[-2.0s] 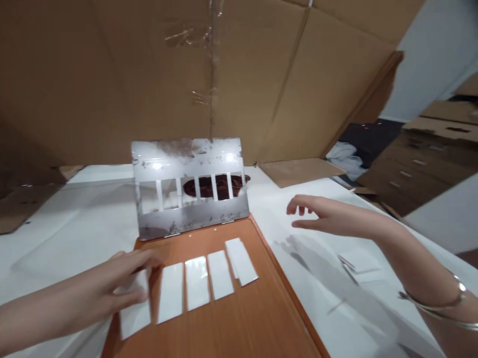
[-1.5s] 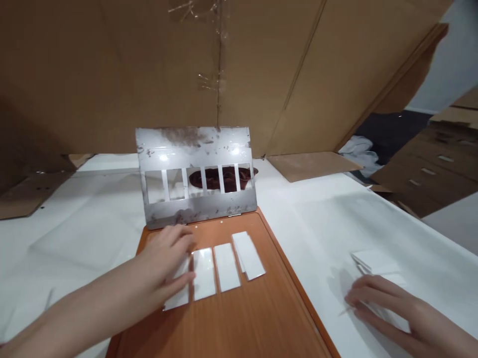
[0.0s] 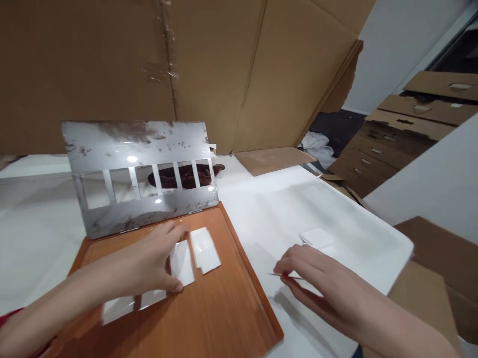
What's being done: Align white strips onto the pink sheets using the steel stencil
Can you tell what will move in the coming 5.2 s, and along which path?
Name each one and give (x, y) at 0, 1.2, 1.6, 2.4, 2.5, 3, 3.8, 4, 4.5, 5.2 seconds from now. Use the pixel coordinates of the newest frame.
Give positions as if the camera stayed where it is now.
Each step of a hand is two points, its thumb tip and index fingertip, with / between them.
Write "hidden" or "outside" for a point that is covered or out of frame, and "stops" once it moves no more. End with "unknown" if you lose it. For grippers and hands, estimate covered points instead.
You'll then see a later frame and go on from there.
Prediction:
white strip in clear film: hidden (107, 246) (115, 249) (119, 249) (118, 250) (118, 251) (116, 251) (116, 251) (115, 251) (111, 251)
thin wooden toothpick: (282, 275) (107, 246) (103, 254) (110, 271) (111, 262) (104, 260) (99, 262) (99, 266) (99, 267) (92, 253)
right hand: (289, 280)/(279, 285) (148, 243)/(145, 254) (147, 251)/(140, 263) (155, 265)/(136, 283) (156, 259)/(139, 276) (154, 252)/(140, 266) (154, 253)/(143, 268) (151, 257)/(138, 274) (155, 259)/(140, 273) (149, 246)/(141, 257)

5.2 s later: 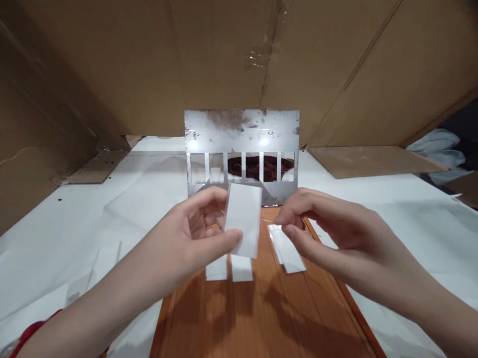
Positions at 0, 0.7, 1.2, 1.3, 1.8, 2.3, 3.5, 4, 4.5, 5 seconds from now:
thin wooden toothpick: (271, 223) (267, 232) (265, 246) (264, 248) (264, 251) (264, 258) (256, 256) stops
left hand: (255, 226)/(247, 216) (251, 238)/(248, 210) (262, 226)/(252, 209) (259, 226)/(252, 208) (253, 243)/(256, 215) (252, 240)/(253, 211) (251, 247)/(258, 217) (248, 242)/(253, 213) (250, 243)/(256, 213) (254, 240)/(254, 214)
right hand: (281, 226)/(281, 236) (280, 235)/(282, 246) (276, 247)/(280, 258) (276, 250)/(281, 259) (274, 250)/(276, 262) (273, 255)/(275, 267) (265, 256)/(270, 264) (270, 257)/(277, 271) (270, 248)/(277, 259) (268, 252)/(276, 264)

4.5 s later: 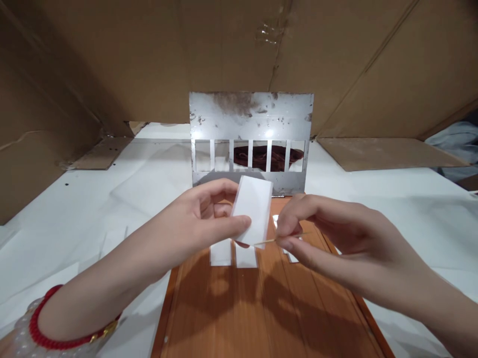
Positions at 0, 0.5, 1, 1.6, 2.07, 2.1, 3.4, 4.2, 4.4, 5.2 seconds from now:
white strip in clear film: (221, 254) (221, 254) (221, 254) (221, 254) (221, 254) (221, 254) (221, 254) (221, 243) (219, 243) (227, 238)
white strip in clear film: (252, 211) (253, 213) (249, 210) (246, 206) (248, 203) (247, 203) (247, 211) (272, 256) (264, 252) (283, 284)
thin wooden toothpick: (266, 242) (264, 243) (268, 240) (277, 229) (285, 217) (286, 216) hidden (403, 249) stops
left hand: (257, 230)/(264, 200) (262, 227)/(261, 202) (259, 218)/(255, 207) (259, 212)/(253, 199) (264, 212)/(255, 196) (263, 213)/(254, 197) (272, 231)/(260, 204) (226, 267)/(218, 241) (229, 266)/(224, 241) (247, 255)/(234, 232)
right hand: (279, 235)/(287, 246) (276, 240)/(285, 251) (281, 234)/(289, 248) (288, 232)/(297, 234) (293, 214)/(298, 222) (293, 214)/(299, 221) (389, 222)/(390, 224) (276, 243)/(280, 243) (266, 240)/(271, 238) (422, 248)/(420, 249)

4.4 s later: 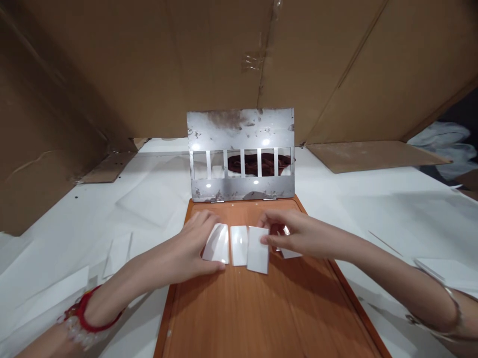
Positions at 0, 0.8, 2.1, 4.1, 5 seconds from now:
white strip in clear film: (217, 244) (226, 238) (224, 241) stops
white strip in clear film: (258, 250) (276, 279) (276, 279) (276, 279) hidden
white strip in clear film: (291, 252) (291, 252) (291, 252) (286, 232) (278, 286)
thin wooden toothpick: (385, 243) (385, 243) (382, 238) hidden (347, 231)
left hand: (226, 264)/(221, 242) (243, 254)/(231, 233) (246, 214)/(234, 228) (215, 260)/(232, 219) (224, 264)/(232, 210)
right hand: (259, 237)/(264, 236) (402, 240)/(403, 242) (392, 244)/(398, 255) (284, 247)/(275, 221) (275, 277)/(272, 266)

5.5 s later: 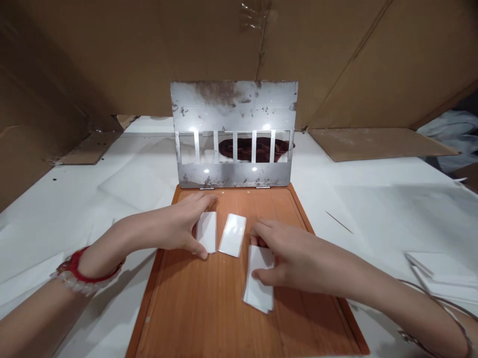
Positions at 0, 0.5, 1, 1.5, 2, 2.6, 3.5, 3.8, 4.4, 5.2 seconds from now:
white strip in clear film: (207, 232) (207, 231) (218, 234) (229, 238) (216, 238) (220, 238) hidden hidden hidden hidden
white strip in clear film: (260, 278) (259, 288) (257, 282) (255, 282) (229, 240) (227, 243) (213, 219) (217, 232) (225, 228) (226, 232)
left hand: (209, 255)/(220, 210) (209, 252)/(217, 211) (223, 260)/(229, 217) (232, 264)/(243, 220) (217, 266)/(230, 211) (223, 266)/(230, 207) (216, 227)/(223, 213) (222, 240)/(222, 238) (215, 236)/(210, 236) (229, 235)/(225, 234)
right hand: (259, 273)/(260, 255) (262, 278)/(259, 260) (255, 306)/(252, 265) (262, 305)/(257, 269) (225, 256)/(234, 219) (222, 256)/(229, 217) (215, 217)/(230, 207) (230, 236)/(228, 220) (239, 239)/(236, 227) (231, 221)/(237, 227)

